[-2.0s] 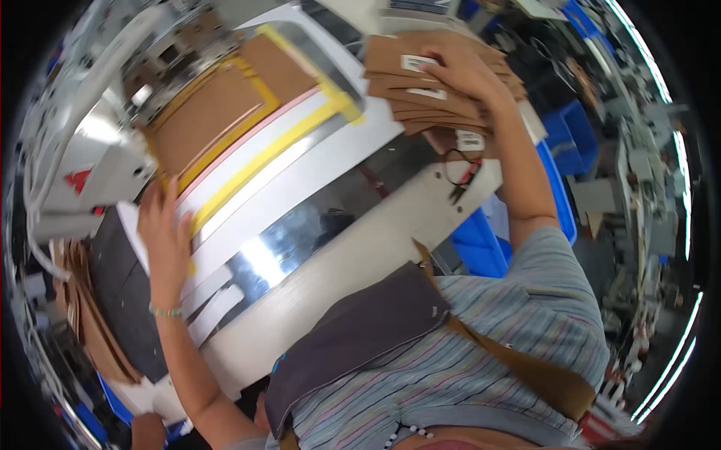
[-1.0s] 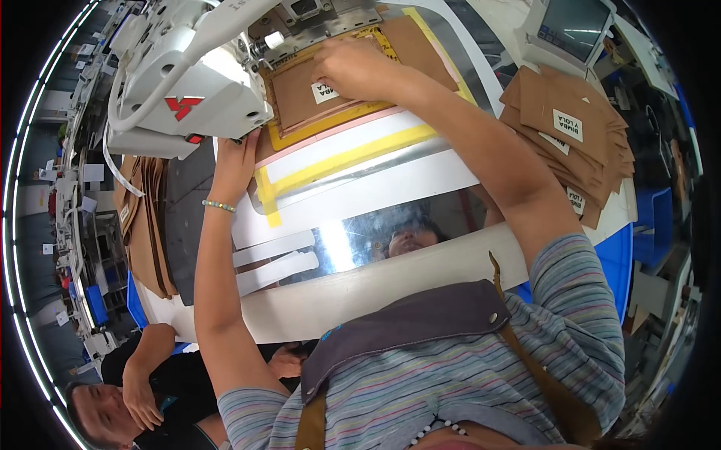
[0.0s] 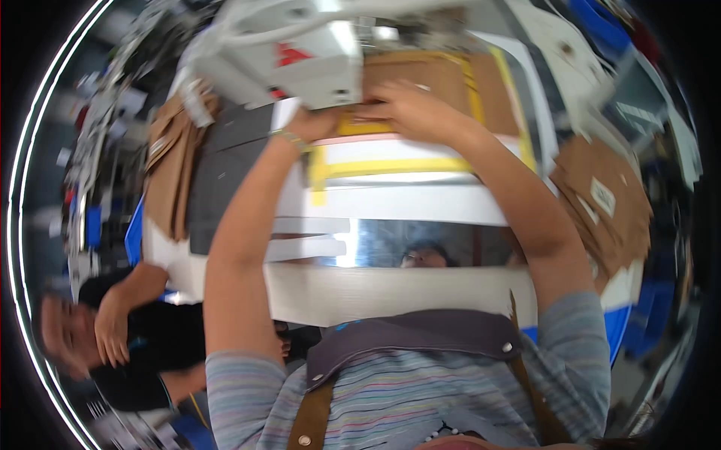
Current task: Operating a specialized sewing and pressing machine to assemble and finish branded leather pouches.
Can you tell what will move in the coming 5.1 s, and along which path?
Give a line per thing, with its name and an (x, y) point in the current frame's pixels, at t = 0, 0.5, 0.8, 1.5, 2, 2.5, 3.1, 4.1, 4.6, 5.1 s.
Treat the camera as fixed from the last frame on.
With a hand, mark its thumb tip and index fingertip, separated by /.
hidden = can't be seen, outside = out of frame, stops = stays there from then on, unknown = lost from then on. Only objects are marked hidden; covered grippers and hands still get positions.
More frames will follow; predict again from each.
small brown pocket piece with white brand label: (403, 96) (431, 78) (432, 74) (445, 71) (427, 81) (408, 91) (404, 87) (401, 97) (403, 120) (407, 140)
left hand: (352, 98)/(358, 85) (367, 87)/(357, 53) (373, 83)/(364, 61) (377, 77)/(363, 70) (364, 93)/(357, 77) (330, 107)/(327, 90) (335, 75)/(346, 58) (323, 98)/(334, 85) (311, 106)/(313, 95) (276, 176)/(291, 154)
right hand: (389, 119)/(360, 116) (402, 97)/(373, 99) (404, 96)/(379, 95) (409, 91)/(383, 93) (398, 106)/(371, 106) (388, 111)/(361, 110) (382, 115)/(359, 111) (379, 112)/(361, 113) (386, 115)/(366, 108) (391, 131)/(368, 120)

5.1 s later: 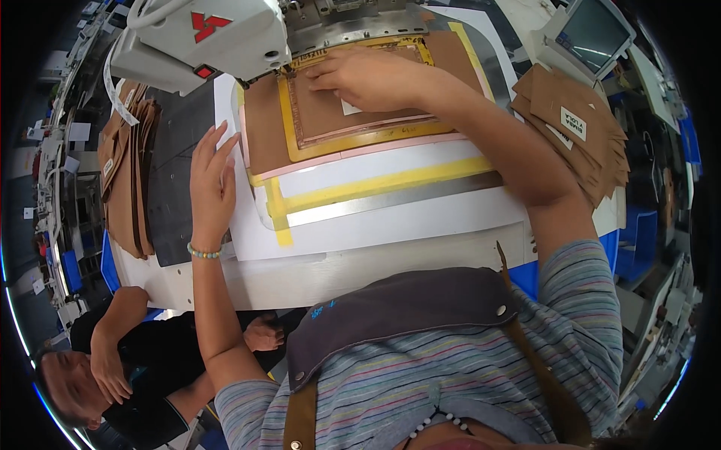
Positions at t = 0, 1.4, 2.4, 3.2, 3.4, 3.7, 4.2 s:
small brown pocket piece with white brand label: (356, 96) (361, 97) (360, 95) (343, 96) (332, 98) (314, 103) (288, 113)
large brown pouch panel: (358, 99) (358, 99) (354, 96) (337, 100) (327, 103) (308, 109) (280, 118)
white tape backing strips: hidden (285, 236) (310, 212) stops
left hand: (226, 162)/(237, 135) (280, 249)/(264, 245) (333, 123)/(331, 90) (353, 124)/(348, 91) (347, 124)/(340, 92) (341, 121)/(336, 89) (329, 120)/(320, 90)
right hand: (338, 89)/(311, 83) (419, 83)/(408, 66) (430, 82)/(409, 62) (419, 78)/(397, 65) (407, 80)/(385, 67) (390, 81)/(365, 69) (362, 87)/(338, 76)

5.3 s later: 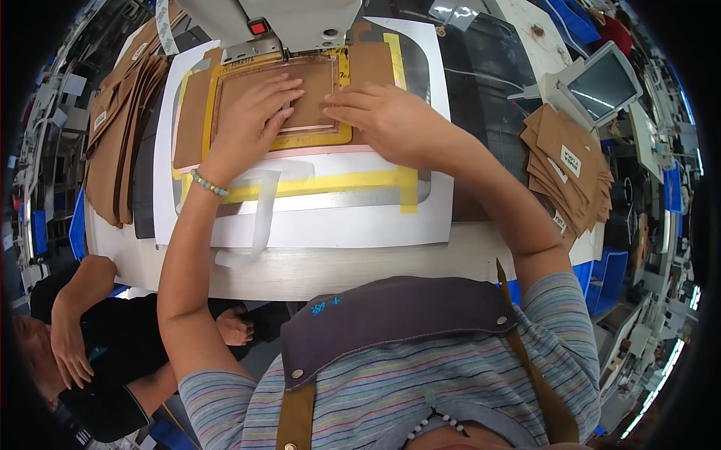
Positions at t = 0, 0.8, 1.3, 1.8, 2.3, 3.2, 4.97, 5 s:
small brown pocket piece with white brand label: (277, 97) (275, 97) (271, 89) (260, 72) (255, 66) (279, 66) (268, 191) (269, 192)
large brown pouch panel: (279, 101) (281, 98) (279, 88) (279, 71) (281, 63) (288, 68) (270, 193) (268, 192)
left hand: (284, 112)/(300, 91) (303, 123)/(319, 100) (304, 110)/(318, 85) (303, 86)/(315, 68) (293, 79)/(306, 66) (194, 117)/(193, 92) (182, 225)/(155, 215) (189, 226)/(162, 216)
right hand: (360, 126)/(332, 110) (350, 149)/(331, 132) (349, 133)/(328, 117) (350, 115)/(329, 94) (357, 100)/(342, 87) (390, 95)/(375, 75) (366, 192)/(342, 176) (364, 191)/(340, 175)

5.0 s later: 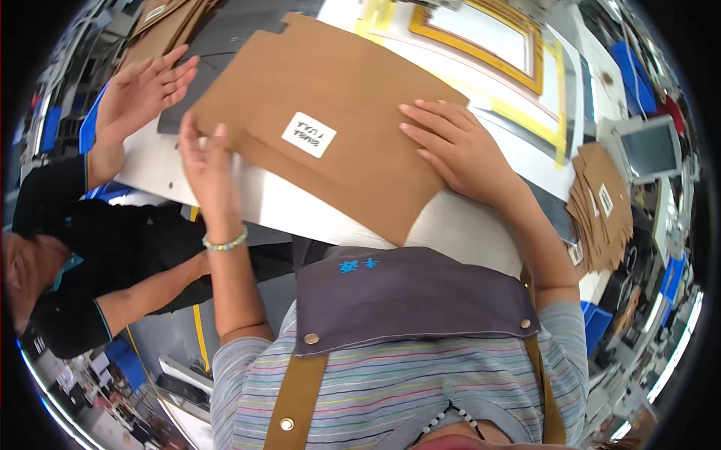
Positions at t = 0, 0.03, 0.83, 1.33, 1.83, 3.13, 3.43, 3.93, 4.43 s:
small brown pocket piece with white brand label: (318, 124) (318, 124) (321, 126) (331, 126) (330, 127) (121, 158) stops
large brown pouch panel: (332, 118) (331, 117) (332, 115) (334, 116) (326, 109) (131, 147) stops
white tape backing strips: hidden hidden hidden hidden hidden (201, 97) (219, 65) (454, 92) (462, 84)
left hand: (218, 126)/(188, 110) (224, 130)/(195, 114) (227, 145)/(210, 125) (246, 140)/(226, 120) (240, 144)/(218, 124) (240, 119)/(227, 94) (260, 98)/(246, 96) (450, 110)/(447, 81) (446, 95)/(444, 73)
right hand: (426, 153)/(409, 128) (425, 151)/(408, 127) (427, 151)/(410, 128) (334, 49)/(333, 27) (313, 27)/(323, 36) (419, 123)/(398, 85) (437, 107)/(422, 75) (456, 104)/(442, 73) (478, 88)/(479, 85)

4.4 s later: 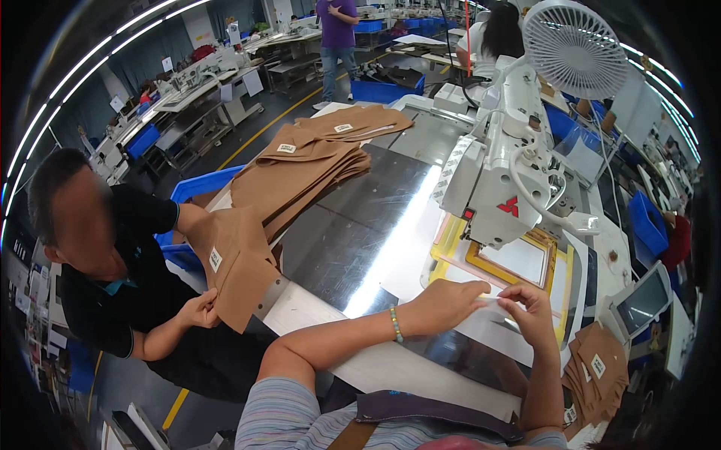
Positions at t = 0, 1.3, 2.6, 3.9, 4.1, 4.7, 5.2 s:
white tape backing strips: (491, 299) (451, 304) stops
left hand: (479, 309)/(481, 292) (461, 293)/(461, 257) (458, 288)/(462, 254) (472, 292)/(470, 259) (473, 285)/(470, 254) (309, 172)/(305, 171) (317, 146)/(319, 140)
right hand: (501, 302)/(503, 300) (502, 255)/(498, 253) (539, 282)/(535, 282) (527, 267)/(523, 267) (547, 273)/(539, 269) (538, 291)/(531, 286) (541, 288)/(535, 284)

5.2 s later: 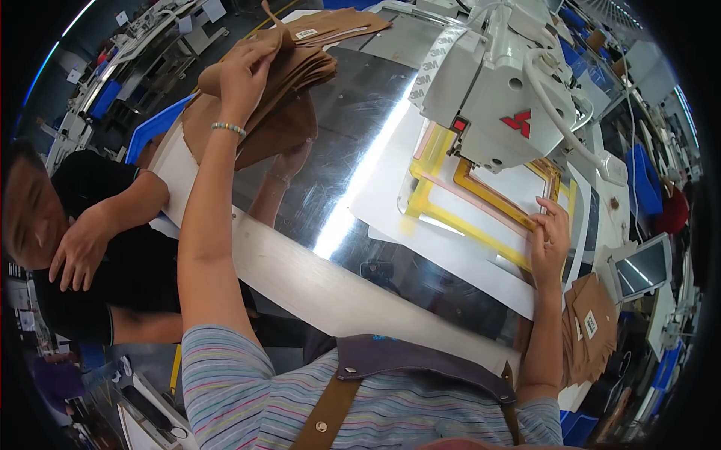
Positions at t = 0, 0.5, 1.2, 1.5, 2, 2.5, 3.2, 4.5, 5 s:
large brown pouch panel: (248, 96) (346, 155) (392, 147) (390, 143) (423, 154) (512, 186) (512, 186) (507, 184) (525, 195)
left hand: (269, 55)/(270, 48) (320, 204)/(336, 190) (281, 162)/(299, 148) (278, 147)/(293, 131) (310, 159)/(324, 149) (418, 174)/(439, 168) (411, 184)/(421, 160) (409, 184)/(420, 163) (401, 175)/(412, 156)
right hand: (541, 226)/(534, 220) (426, 215)/(424, 204) (453, 205)/(452, 201) (449, 206)/(449, 204) (484, 219)/(487, 221) (549, 263)/(556, 250) (539, 268)/(553, 249) (544, 272)/(555, 250) (565, 277)/(579, 258)

